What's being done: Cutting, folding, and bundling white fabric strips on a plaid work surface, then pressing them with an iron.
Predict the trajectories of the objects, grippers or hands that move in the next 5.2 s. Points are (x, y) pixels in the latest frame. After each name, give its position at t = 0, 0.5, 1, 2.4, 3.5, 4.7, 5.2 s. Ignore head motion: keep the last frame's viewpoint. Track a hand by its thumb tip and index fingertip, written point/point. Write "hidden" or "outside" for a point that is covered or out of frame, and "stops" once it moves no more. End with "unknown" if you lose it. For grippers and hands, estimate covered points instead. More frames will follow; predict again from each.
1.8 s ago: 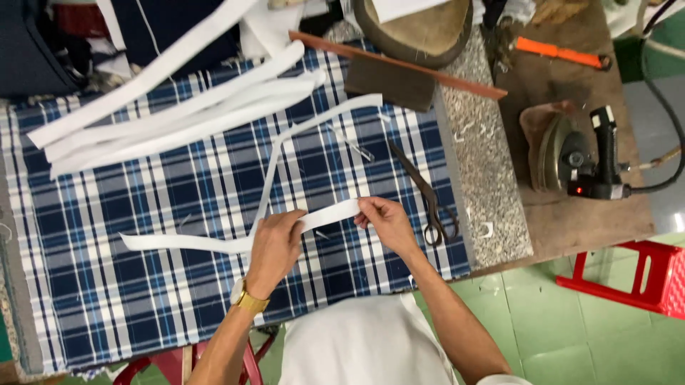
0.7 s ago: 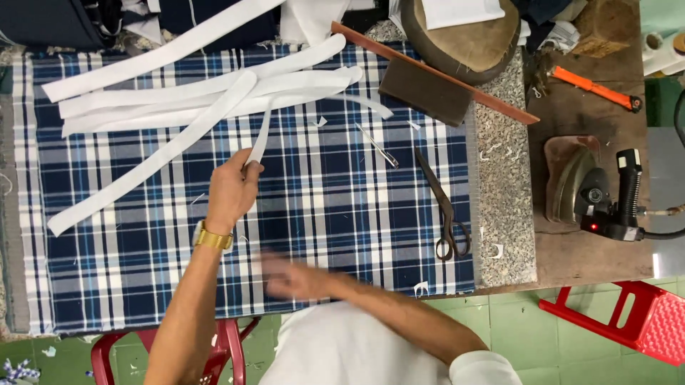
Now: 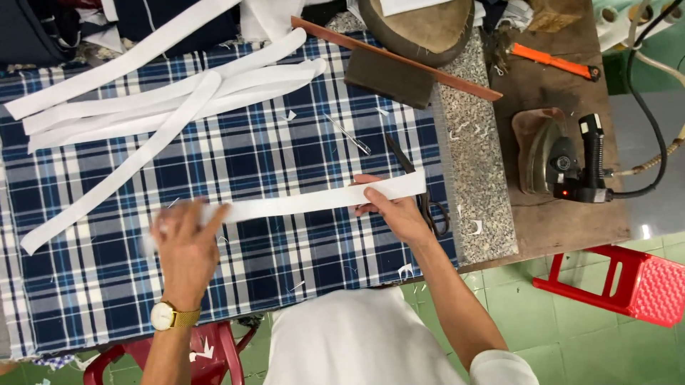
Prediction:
white fabric strip: (289, 204) (268, 223) (252, 230) (238, 242) (237, 191) (192, 185) (196, 182)
large dark scissors: (417, 187) (417, 187) (417, 187) (417, 187) (417, 187) (371, 232) (363, 240)
left hand: (201, 226)/(228, 205) (325, 216)/(336, 219) (303, 222)/(315, 211) (334, 231)/(333, 224) (345, 218)/(346, 220) (286, 192)/(287, 195) (289, 188)/(290, 190)
right hand: (367, 191)/(358, 176) (336, 230)/(333, 203) (357, 241)/(358, 220) (358, 232)/(351, 226) (355, 225)/(346, 220) (386, 273)/(368, 239) (373, 281)/(361, 248)

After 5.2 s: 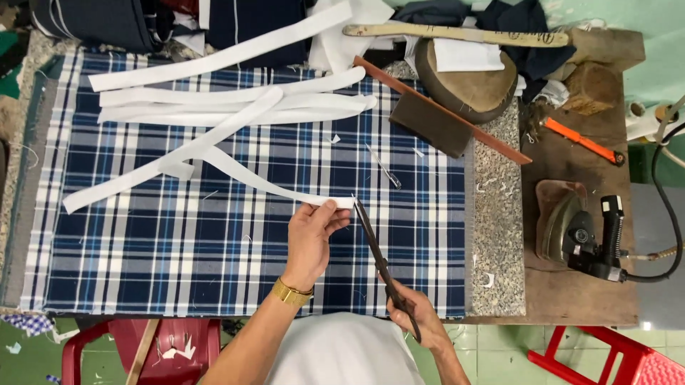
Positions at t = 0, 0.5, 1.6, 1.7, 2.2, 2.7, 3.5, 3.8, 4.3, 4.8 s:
white fabric strip: (180, 156) (180, 156) (180, 156) (180, 156) (180, 156) (180, 156) (177, 153) (180, 158) (225, 100) hidden
white fabric strip: (252, 180) (248, 182) (246, 179) (251, 180) (297, 171) (281, 162) (176, 139) (179, 143) (224, 92) hidden
large dark scissors: (383, 267) (382, 267) (391, 261) (404, 244) (438, 206) stops
left hand: (332, 203)/(332, 204) (336, 206)/(335, 208) (340, 206)/(339, 207) (351, 219)/(356, 226) (270, 218)/(266, 198) (239, 181)/(246, 190) (147, 185)/(143, 173) (152, 186)/(147, 177) (191, 126)/(191, 115) (225, 124)/(219, 94)
right hand: (387, 308)/(379, 275) (384, 309)/(386, 273) (387, 292)/(391, 266) (396, 276)/(411, 252) (441, 236)/(448, 216) (360, 227)/(362, 213) (272, 97)/(276, 82) (271, 98)/(271, 92) (332, 77)/(335, 61) (301, 132)/(299, 133)

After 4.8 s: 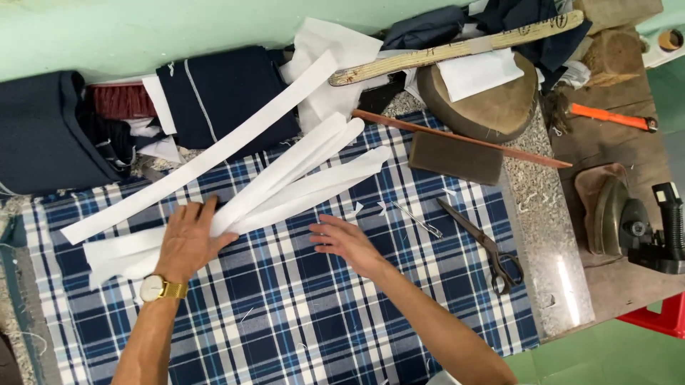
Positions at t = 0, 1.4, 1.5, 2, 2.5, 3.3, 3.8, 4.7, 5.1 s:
bundle of white fabric strips: (244, 212) (343, 325) (345, 325) (345, 316) (345, 313) (391, 315) (375, 325) (328, 304) (338, 294)
left hand: (234, 234)/(215, 199) (352, 361)/(320, 318) (356, 355)/(318, 313) (341, 340)/(326, 320) (346, 335)/(327, 314) (343, 375)/(342, 333) (288, 377)/(298, 340) (242, 381)/(231, 341) (227, 196)/(196, 170)
right hand: (327, 226)/(320, 216) (357, 296)/(338, 280) (358, 299)/(339, 282) (353, 288)/(342, 274) (355, 288)/(340, 280) (436, 253)/(423, 251) (452, 266)/(436, 269) (384, 250)/(364, 239) (393, 249)/(377, 243)

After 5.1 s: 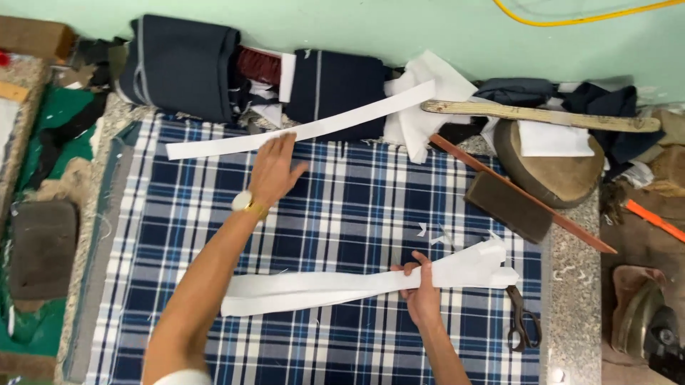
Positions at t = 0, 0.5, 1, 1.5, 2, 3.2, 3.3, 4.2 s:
bundle of white fabric strips: (364, 286) (366, 288) (384, 295) (405, 307) (395, 329) (416, 333) (424, 327) (431, 332)
white fabric strip: (303, 132) (353, 190) (387, 293) (396, 309) (379, 292) hidden hidden hidden
left hand: (307, 164)/(294, 134) (356, 204)/(353, 184) (392, 292)/(406, 285) (396, 307)/(411, 297) (372, 305)/(382, 304) (380, 359)/(392, 319) (366, 351)/(379, 314) (309, 311)/(337, 287)
right hand: (428, 262)/(414, 254) (428, 264)/(409, 255) (445, 285)/(423, 265) (473, 302)/(450, 284) (469, 300)/(440, 283) (476, 304)/(460, 304) (497, 303)/(481, 300) (520, 305)/(507, 310)

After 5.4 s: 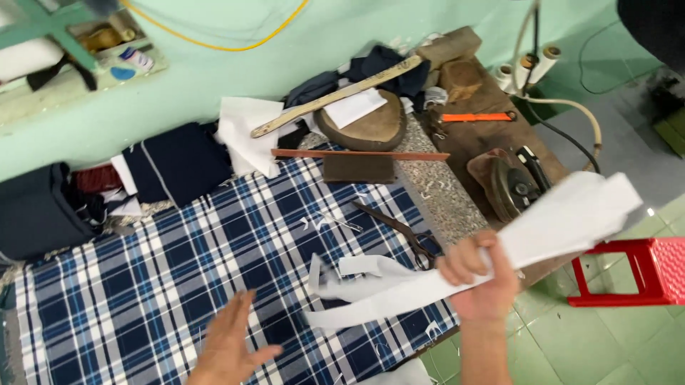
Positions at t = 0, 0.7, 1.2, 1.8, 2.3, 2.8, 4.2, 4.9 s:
bundle of white fabric strips: (455, 278) (364, 303) (378, 304) (347, 308) (344, 306) (275, 310) (288, 298) (295, 302)
navy fabric strip: hidden hidden hidden hidden hidden hidden (72, 185) (203, 250)
left hand: (279, 346)/(252, 291) (301, 369)/(296, 322) (324, 378)/(318, 340) (268, 363)/(275, 325) (277, 371)/(286, 348) (186, 367)/(203, 339) (58, 181)/(65, 183) (253, 247)/(259, 251)
right hand: (484, 238)/(486, 249) (398, 262)/(386, 263) (409, 249)/(399, 251) (397, 265)/(377, 257) (385, 254)/(369, 254) (335, 262)/(322, 260) (333, 253)/(328, 259) (338, 260)/(329, 261)

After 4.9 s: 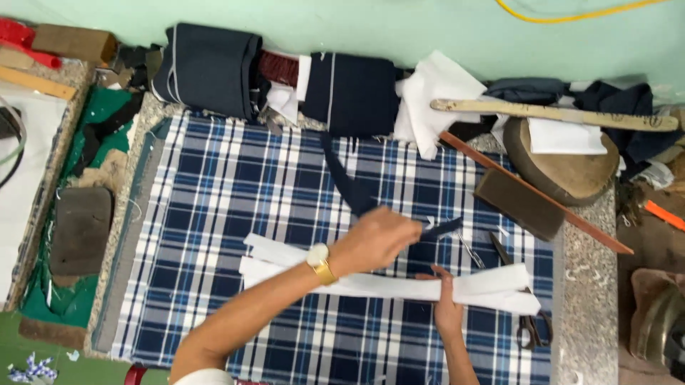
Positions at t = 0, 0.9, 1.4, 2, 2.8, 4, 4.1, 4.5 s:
bundle of white fabric strips: (387, 288) (377, 241) (384, 251) (364, 304) (364, 322) (356, 328) stops
navy fabric strip: (364, 205) (378, 378) (397, 328) (367, 298) (371, 301) (368, 306) (371, 309) (379, 332)
left hand: (416, 236)/(415, 241) outside (388, 349)/(396, 355) (384, 375)/(385, 375) (381, 373)/(384, 369) (369, 358)/(365, 351) (364, 354)/(362, 345) (382, 353)/(382, 347)
right hand: (448, 277)/(433, 267) (426, 202)/(403, 196) (444, 225)/(421, 218) (440, 286)/(424, 282) (430, 299)/(413, 289) (357, 277)/(366, 269) (363, 282)/(364, 283) (376, 333)/(375, 334)

